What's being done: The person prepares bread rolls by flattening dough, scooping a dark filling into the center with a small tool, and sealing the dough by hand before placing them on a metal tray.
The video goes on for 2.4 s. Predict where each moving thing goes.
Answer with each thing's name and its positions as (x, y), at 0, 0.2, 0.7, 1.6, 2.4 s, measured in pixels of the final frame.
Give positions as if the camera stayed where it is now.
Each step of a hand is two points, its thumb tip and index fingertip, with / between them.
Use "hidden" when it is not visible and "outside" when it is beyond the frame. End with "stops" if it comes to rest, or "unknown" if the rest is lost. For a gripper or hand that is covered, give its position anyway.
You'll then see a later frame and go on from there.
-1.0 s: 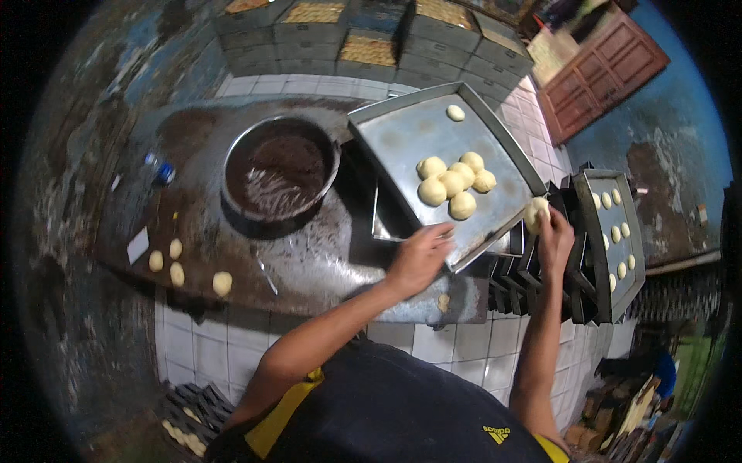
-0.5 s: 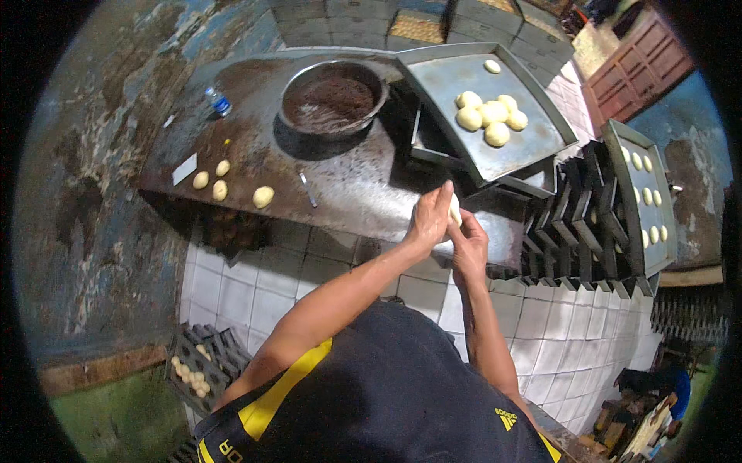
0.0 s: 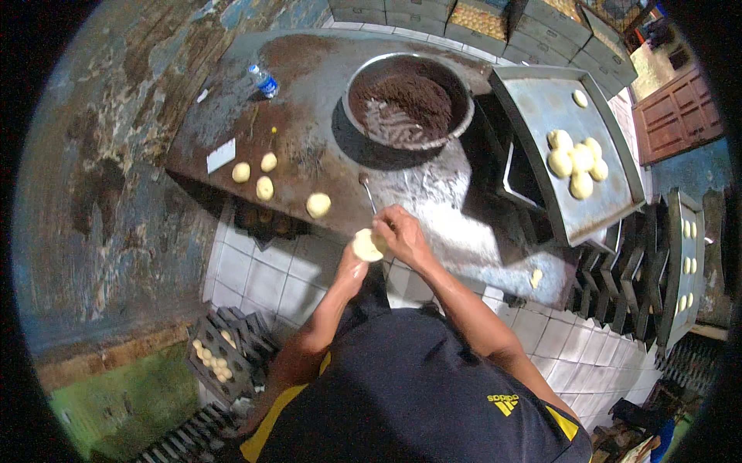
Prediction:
pale dough piece: (368, 244) (320, 201) (326, 124) (349, 127) (468, 259)
small metal spoon: (369, 194) (371, 188) (397, 115) (373, 148) (411, 219)
left hand: (376, 243)/(375, 230) (335, 212)/(310, 177) (336, 130)/(323, 107) (356, 133)/(350, 116) (482, 271)/(491, 249)
right hand: (381, 227)/(381, 219) (380, 207)/(381, 201) (395, 122)/(397, 118) (385, 175)/(384, 160) (477, 267)/(485, 254)

